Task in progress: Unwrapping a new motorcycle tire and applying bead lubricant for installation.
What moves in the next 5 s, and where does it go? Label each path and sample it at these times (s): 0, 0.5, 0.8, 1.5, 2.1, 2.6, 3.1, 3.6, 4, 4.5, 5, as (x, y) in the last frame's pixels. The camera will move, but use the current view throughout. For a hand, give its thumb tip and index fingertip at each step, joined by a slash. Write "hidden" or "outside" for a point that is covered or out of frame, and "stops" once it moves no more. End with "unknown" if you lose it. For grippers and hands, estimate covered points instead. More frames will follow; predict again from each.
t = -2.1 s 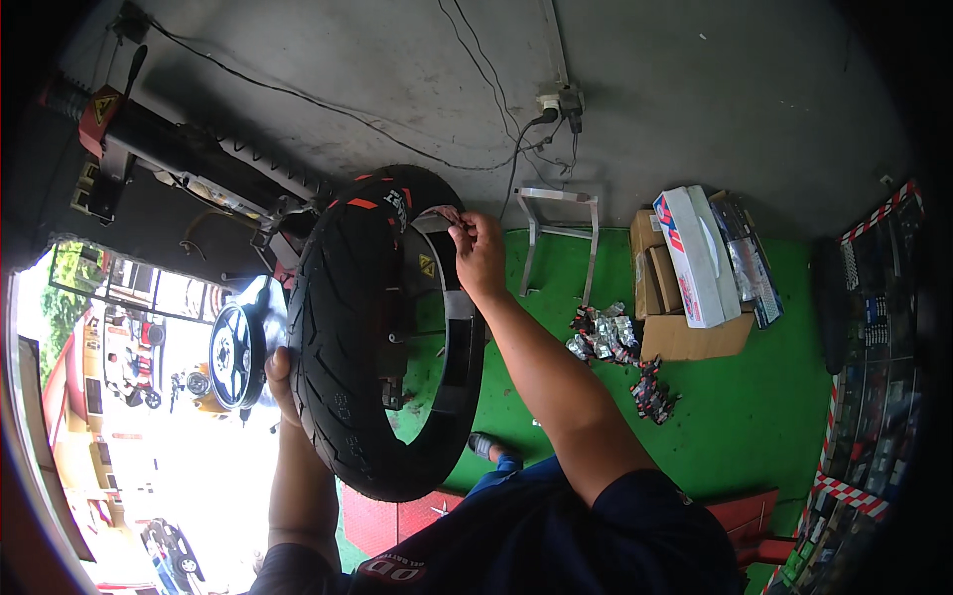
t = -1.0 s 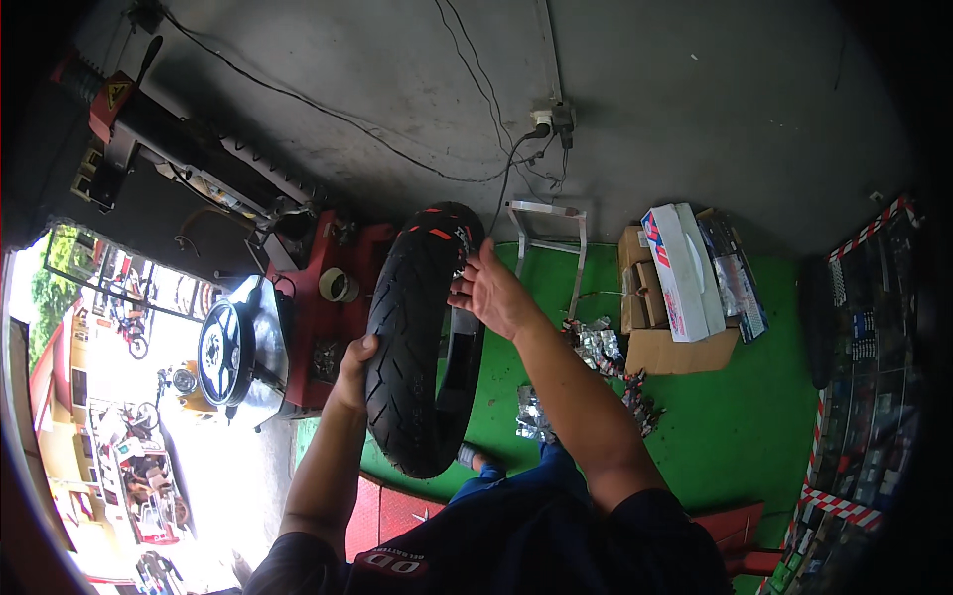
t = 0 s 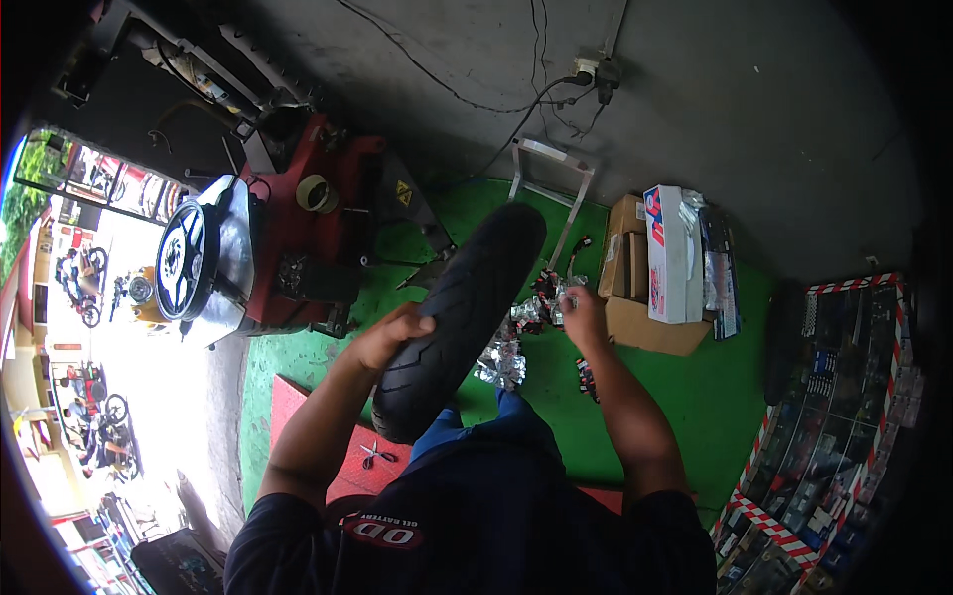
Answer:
black motorcycle tire: (459, 321) (405, 293) (357, 314) (304, 349) (361, 296) (370, 255) (404, 229) (394, 225) (420, 234) (429, 263) (299, 255)
small tire bead spacer: hidden (475, 213) (525, 256) hidden hidden hidden hidden hidden hidden hidden hidden
left hand: (427, 324)/(459, 325) (292, 270)/(372, 248) (280, 320)/(335, 272) (233, 364)/(291, 318) (263, 255)/(330, 225) (246, 171)/(301, 149) (302, 159)/(360, 136) (283, 162)/(352, 139) (345, 214)/(398, 194) (356, 267)/(406, 239) (129, 273)/(180, 213)
right hand: (562, 296)/(571, 291) (463, 273)/(471, 249) (520, 278)/(538, 242) (384, 356)/(399, 341) (432, 202)/(414, 171) (445, 198)/(443, 169) (381, 155)/(383, 119) (540, 276)/(567, 244) (373, 324)/(364, 348) (490, 314)/(518, 287) (474, 259)/(421, 273)

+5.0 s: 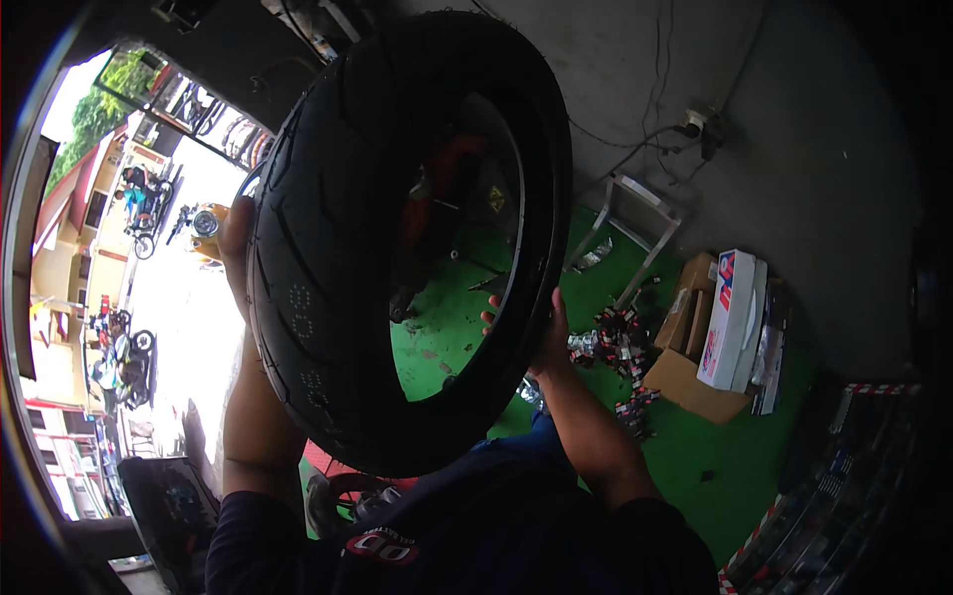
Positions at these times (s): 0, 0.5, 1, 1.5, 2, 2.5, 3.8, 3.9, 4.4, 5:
black motorcycle tire: (410, 242) (216, 273) (176, 254) (207, 206) (189, 267) (172, 271) (184, 171) (187, 175) (201, 180) (201, 198)
lubricant brush: hidden hidden hidden hidden hidden hidden hidden hidden (431, 194) (418, 177)
left hand: (235, 214)/(304, 170) (110, 294)/(130, 279) (96, 251)/(111, 255) (145, 215)/(165, 225) (182, 310)/(195, 303) (164, 315)/(176, 308) (149, 224)/(152, 206) (150, 224)/(152, 205) (124, 216)/(118, 208) (109, 228)/(107, 224)
right hand: (562, 287)/(510, 287) (383, 244)/(367, 251) (297, 225)/(280, 235) (296, 162)/(285, 171) (172, 236)/(184, 214) (159, 237)/(168, 222) (261, 140)/(287, 140) (278, 140)/(306, 143) (427, 196)/(447, 179) (413, 173)/(423, 171)

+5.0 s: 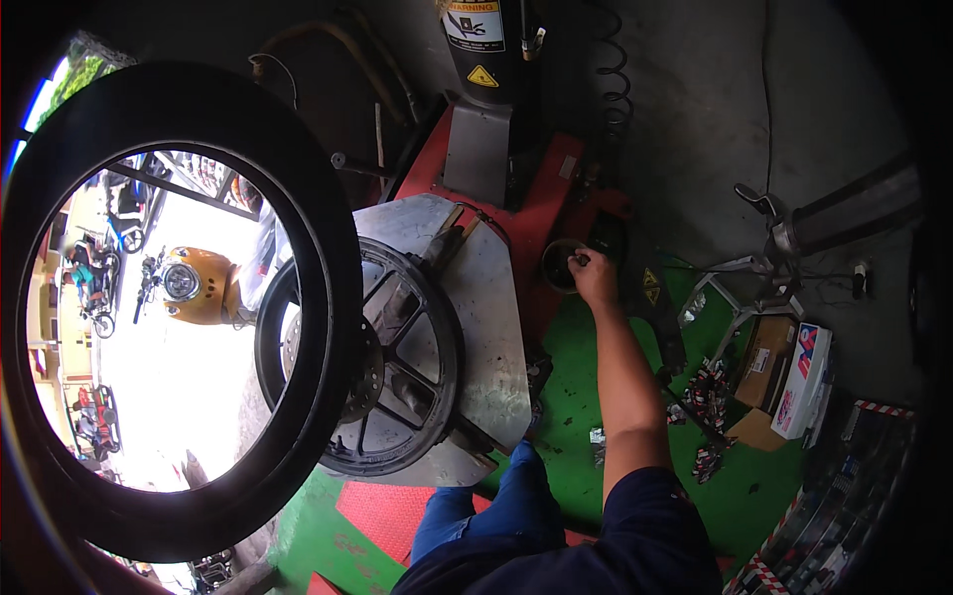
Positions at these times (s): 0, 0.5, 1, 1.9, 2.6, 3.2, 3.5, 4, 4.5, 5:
black motorcycle tire: (179, 312) (179, 304) (164, 315) (176, 296) (143, 348) (141, 354) (131, 367) (128, 381) (125, 385) (142, 356)
lubricant brush: (575, 262) (588, 291) (579, 294) (594, 293) (413, 148) (378, 377) (386, 304) (71, 360) (285, 129) (141, 521)
right hand: (571, 258)/(578, 251) (561, 300)/(560, 285) (558, 304)/(559, 289) (580, 290)/(573, 286) (461, 185)/(461, 146) (394, 395)/(386, 374) (398, 319)/(399, 296) (76, 377)/(59, 344) (296, 120)/(311, 102) (170, 550)/(140, 537)

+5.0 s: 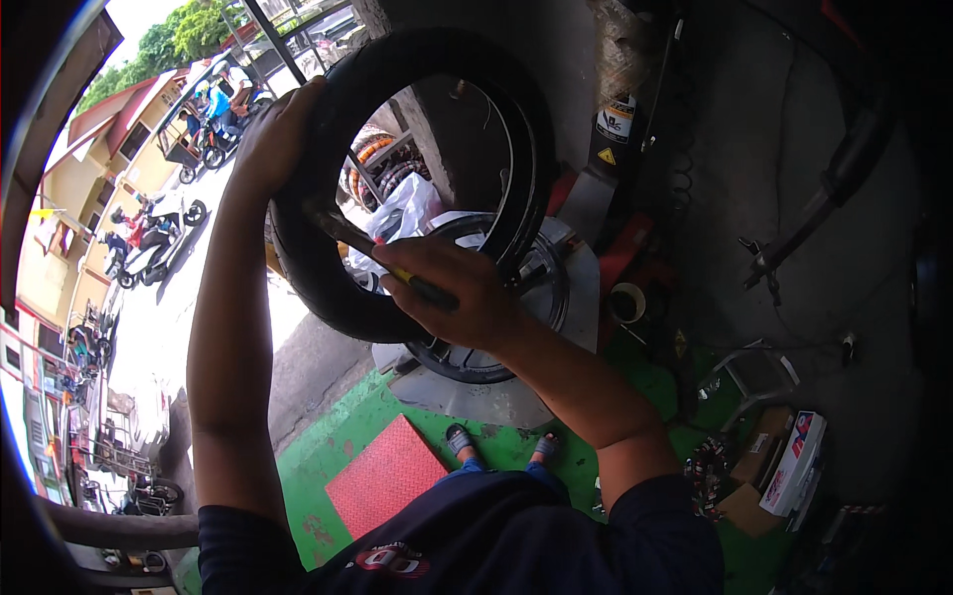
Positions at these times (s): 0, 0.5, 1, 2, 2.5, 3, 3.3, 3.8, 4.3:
black motorcycle tire: (412, 184) (405, 194) (401, 198) (463, 170) (364, 207) (341, 211) (352, 206) (348, 203) (344, 204)
lubricant brush: (375, 250) (413, 316) (571, 215) (649, 286) (548, 250) (455, 290) (484, 258) (489, 182) (468, 131)
left hand: (310, 97)/(317, 83) (307, 83)/(316, 85) (296, 103)/(300, 88) (455, 84)/(374, 96) (323, 107)/(276, 105) (247, 142)/(236, 136) (245, 139)/(243, 132) stops
right hand: (393, 279)/(389, 247) (437, 309)/(426, 303) (570, 227)/(575, 217) (664, 299)/(662, 289) (561, 260)/(564, 243) (463, 299)/(461, 284) (487, 264)/(488, 253) (490, 199)/(488, 185) (465, 137)/(469, 130)

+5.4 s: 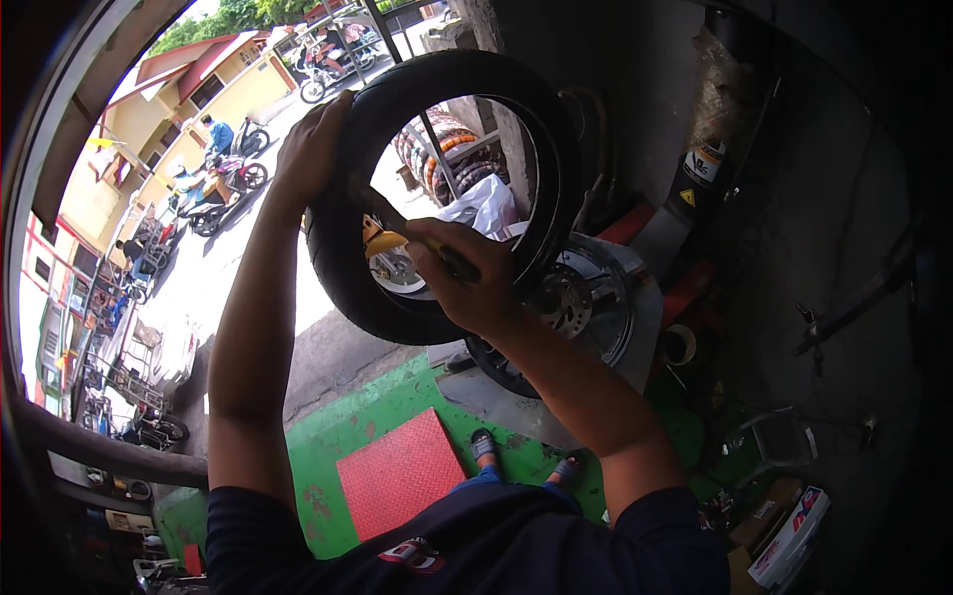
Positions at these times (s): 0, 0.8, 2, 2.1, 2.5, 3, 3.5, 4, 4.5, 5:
black motorcycle tire: (444, 196) (435, 206) (448, 196) (449, 195) (451, 196) (431, 194) (475, 199) (463, 199) (447, 199) (529, 240)
lubricant brush: (410, 232) (524, 304) (574, 138) (535, 110) (414, 321) (675, 292) (679, 366) hidden hidden hidden
left hand: (341, 100)/(345, 104) (342, 102)/(343, 101) (362, 94)/(356, 94) (364, 92)/(356, 90) (354, 93)/(352, 95) (307, 122)/(319, 90) (375, 94)/(366, 92) (331, 153)/(321, 122) (293, 185)/(308, 149) (373, 148)/(399, 154)
right hand: (421, 246)/(419, 223) (530, 304)/(528, 301) (568, 145)/(575, 134) (534, 123)/(542, 110) (427, 348)/(419, 323) (675, 304)/(677, 298) (693, 359)/(692, 368) (654, 258)/(656, 251) (603, 279)/(578, 261) (671, 345)/(676, 310)

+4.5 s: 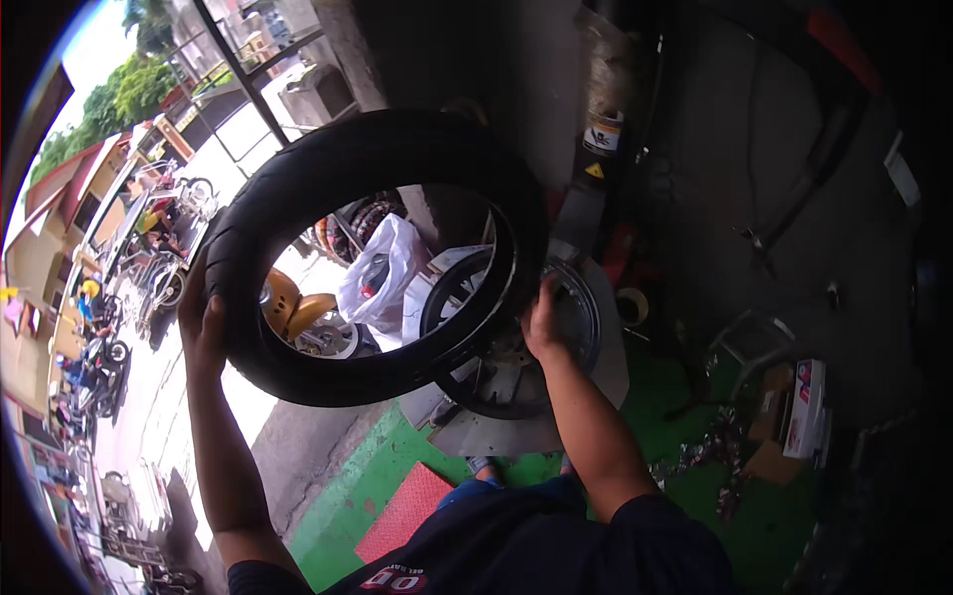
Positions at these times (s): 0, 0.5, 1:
black motorcycle tire: (375, 257) (477, 268) (516, 334)
left hand: (210, 301)/(209, 251) (273, 229)/(300, 226) (384, 283)/(399, 291)
right hand: (548, 275)/(513, 268) (651, 307)/(635, 275) (677, 333)/(643, 313)

